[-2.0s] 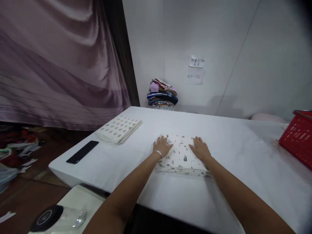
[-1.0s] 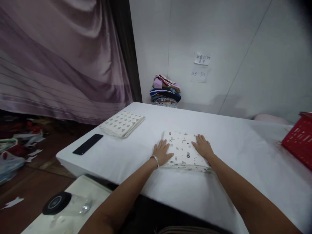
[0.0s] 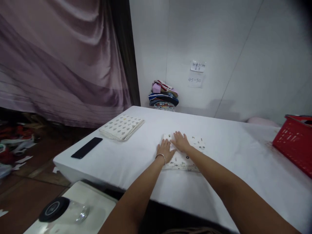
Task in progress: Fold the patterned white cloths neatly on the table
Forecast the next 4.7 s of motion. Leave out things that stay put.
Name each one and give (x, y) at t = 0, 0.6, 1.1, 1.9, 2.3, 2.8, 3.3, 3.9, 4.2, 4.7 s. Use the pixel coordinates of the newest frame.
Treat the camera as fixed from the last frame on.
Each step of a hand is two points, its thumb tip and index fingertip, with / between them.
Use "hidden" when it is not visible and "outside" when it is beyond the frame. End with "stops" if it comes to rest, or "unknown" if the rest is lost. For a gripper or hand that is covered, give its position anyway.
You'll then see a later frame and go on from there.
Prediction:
folded white cloth with small animal print: (184, 152) (184, 152) (184, 152) (192, 151) (191, 150) (192, 152) stops
left hand: (175, 150)/(170, 141) (175, 149)/(170, 142) (174, 149)/(169, 142) (179, 151)/(174, 144) (179, 151)/(174, 144) (171, 158)/(171, 152) (169, 165)/(169, 166) (172, 169)/(172, 167) stops
right hand: (171, 140)/(174, 134) (182, 141)/(184, 136) (203, 150)/(209, 145) (215, 148)/(216, 148) (211, 154)/(215, 149) (216, 155)/(217, 151) (177, 167)/(175, 166) (176, 164)/(176, 168) (175, 170)/(173, 169) (175, 167)/(174, 169)

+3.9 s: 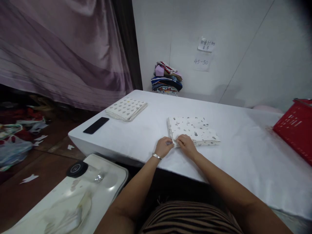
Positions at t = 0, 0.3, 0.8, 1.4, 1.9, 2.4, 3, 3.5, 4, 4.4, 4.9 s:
left hand: (173, 144)/(173, 143) (171, 145)/(173, 143) (171, 145)/(173, 143) (171, 144)/(172, 144) (166, 129)/(167, 124) (167, 121)/(169, 115) (168, 119)/(171, 118) (164, 119)/(167, 118) (165, 116)/(168, 114) (172, 122)/(171, 118) (177, 129)/(173, 124)
right hand: (177, 140)/(177, 144) (176, 145)/(174, 144) (176, 143)/(175, 145) (175, 146)/(174, 145) (174, 146)/(173, 145) (176, 147)/(172, 143) (176, 146)/(172, 144) stops

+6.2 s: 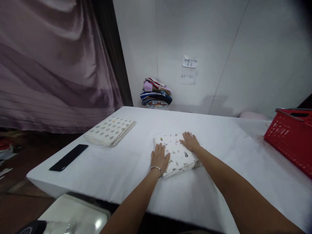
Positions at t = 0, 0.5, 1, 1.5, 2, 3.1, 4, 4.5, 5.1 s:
right hand: (181, 140)/(183, 134) (169, 143)/(171, 136) (193, 150)/(192, 143) (203, 159)/(198, 154) (202, 164)/(196, 159) (203, 163)/(197, 159) (203, 159)/(197, 153) (192, 166)/(189, 156) (196, 153)/(197, 145)

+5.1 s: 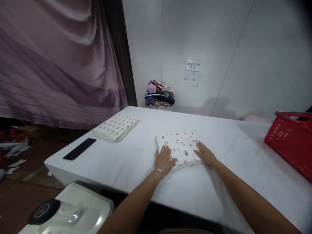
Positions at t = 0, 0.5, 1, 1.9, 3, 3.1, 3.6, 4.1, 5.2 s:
folded white cloth with small animal print: (180, 150) (181, 149) (186, 153) (186, 149) stops
left hand: (176, 158)/(171, 149) (175, 158)/(172, 149) (170, 156)/(162, 148) (167, 147)/(162, 145) (175, 161)/(176, 156) (174, 161)/(176, 157) (172, 161)/(175, 157) (172, 162)/(176, 158) (172, 155)/(173, 157)
right hand: (195, 151)/(196, 144) (199, 148)/(202, 142) (205, 154)/(209, 149) (202, 140)/(207, 138) (216, 161)/(213, 157) (217, 163)/(213, 159) (216, 166)/(208, 159) (215, 166)/(209, 160) (193, 170)/(189, 158)

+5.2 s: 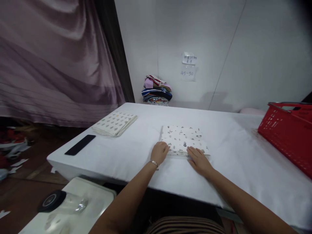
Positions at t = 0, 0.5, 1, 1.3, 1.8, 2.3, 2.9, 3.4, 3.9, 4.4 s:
left hand: (169, 147)/(170, 149) (170, 147)/(169, 141) (170, 141)/(167, 135) (170, 141)/(167, 136) (174, 131)/(168, 127) (172, 133)/(167, 128) (171, 132)/(167, 128) (171, 133)/(167, 128) (171, 133)/(167, 128) (171, 141)/(169, 135)
right hand: (189, 160)/(186, 150) (180, 157)/(177, 146) (176, 159)/(173, 147) (190, 135)/(192, 130) (191, 137)/(194, 132) (199, 128)/(200, 128) unknown

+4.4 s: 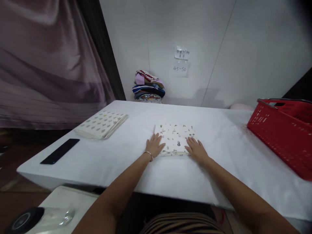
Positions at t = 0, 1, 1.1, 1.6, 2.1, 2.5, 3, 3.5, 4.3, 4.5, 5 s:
left hand: (165, 142)/(162, 135) (167, 154)/(168, 152) (167, 154)/(167, 154) (169, 151)/(169, 153) (163, 144)/(163, 139) stops
right hand: (186, 147)/(185, 140) (181, 153)/(178, 151) (181, 153)/(178, 151) (181, 153)/(177, 152) (172, 158)/(166, 153) (168, 136)/(167, 131) (163, 133)/(166, 128) (169, 131)/(172, 126) (182, 133)/(185, 128) (184, 135)/(186, 131) (196, 146)/(196, 141)

